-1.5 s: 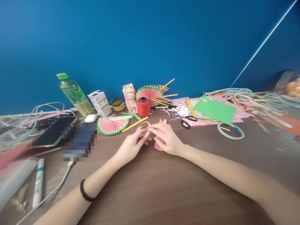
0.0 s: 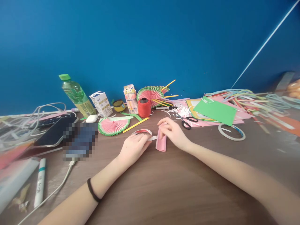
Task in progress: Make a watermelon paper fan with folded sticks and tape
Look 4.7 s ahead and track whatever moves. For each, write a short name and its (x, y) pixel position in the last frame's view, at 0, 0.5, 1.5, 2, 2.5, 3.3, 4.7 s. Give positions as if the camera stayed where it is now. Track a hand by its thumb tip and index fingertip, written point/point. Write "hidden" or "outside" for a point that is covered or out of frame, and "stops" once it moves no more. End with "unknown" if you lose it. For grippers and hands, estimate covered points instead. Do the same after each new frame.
black-handled scissors: (185, 120) (185, 120) (183, 118) (191, 104) (189, 103) (186, 108) (170, 136)
right hand: (161, 128)/(159, 126) (188, 118)/(186, 115) (189, 119)/(187, 119) (188, 109)/(188, 107) (191, 101)/(188, 105) (193, 111)/(186, 110) (180, 137)/(169, 140)

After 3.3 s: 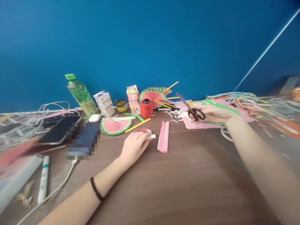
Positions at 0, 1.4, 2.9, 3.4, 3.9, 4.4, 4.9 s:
black-handled scissors: (190, 109) (175, 136) (174, 138) (174, 138) (174, 138) (174, 138) (168, 135)
right hand: (196, 113)/(188, 111) (182, 138)/(171, 141) (181, 140)/(171, 141) (182, 139)/(170, 141) (183, 138)/(171, 141) (181, 142)/(172, 142) (177, 142)/(168, 136)

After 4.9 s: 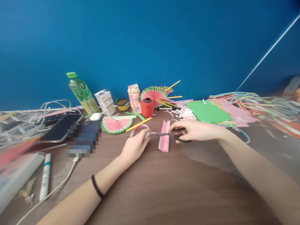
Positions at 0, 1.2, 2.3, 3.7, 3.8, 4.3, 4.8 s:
white tape roll with red core: (140, 131) (137, 125) (147, 131) stops
black-handled scissors: (171, 134) (184, 119) (187, 120) stops
left hand: (148, 139)/(149, 132) (143, 131)/(144, 129) (149, 134)/(154, 133) (151, 139)/(153, 139) (152, 139)/(153, 139) (150, 138)/(152, 137) (150, 140)/(152, 137)
right hand: (179, 141)/(170, 135) (187, 119)/(190, 119) (157, 139)/(152, 141) (156, 145)/(153, 148) (157, 146)/(153, 149) stops

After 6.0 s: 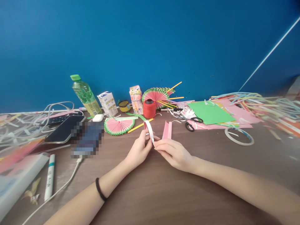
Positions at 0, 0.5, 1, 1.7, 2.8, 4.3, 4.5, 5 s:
folded pink paper: (167, 132) (167, 132) (167, 132) (167, 132) (167, 132) (174, 147) stops
white tape roll with red core: (149, 131) (148, 131) (158, 132) (156, 132) (143, 133) stops
left hand: (153, 140)/(154, 136) (151, 137)/(153, 134) (153, 139)/(156, 144) (151, 138)/(153, 144) (145, 140)/(149, 137) (167, 164)/(172, 158) stops
right hand: (160, 150)/(155, 151) (161, 155)/(155, 156) (165, 134)/(164, 134) (165, 137)/(165, 138) (171, 123)/(175, 120) (165, 135)/(167, 130) stops

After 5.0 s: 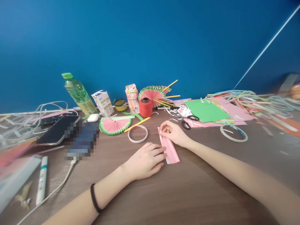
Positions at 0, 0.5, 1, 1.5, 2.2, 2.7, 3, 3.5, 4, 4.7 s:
right hand: (160, 134)/(162, 130) (160, 134)/(161, 130) (160, 135)/(161, 131) (161, 136)/(160, 131) (163, 135)/(159, 130) (163, 140)/(158, 131) (162, 132)/(159, 131) (160, 132)/(158, 131) (159, 132)/(156, 128) (161, 132)/(156, 133)

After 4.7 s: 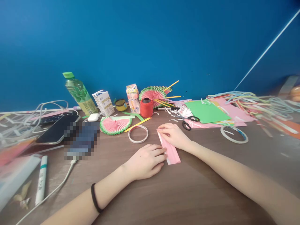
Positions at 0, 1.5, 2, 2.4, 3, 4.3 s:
folded pink paper: (169, 147) (164, 147) (154, 149) (154, 150) (154, 151) (156, 143)
left hand: (162, 164)/(169, 159) (156, 145)/(154, 149) (150, 144)/(155, 145) (150, 145)/(156, 147) (150, 145)/(155, 148) (149, 140)/(152, 145)
right hand: (161, 133)/(157, 133) (163, 127)/(162, 123) (158, 135)/(154, 136) (155, 139)/(153, 143) (155, 141)/(153, 143) (181, 113)/(177, 113)

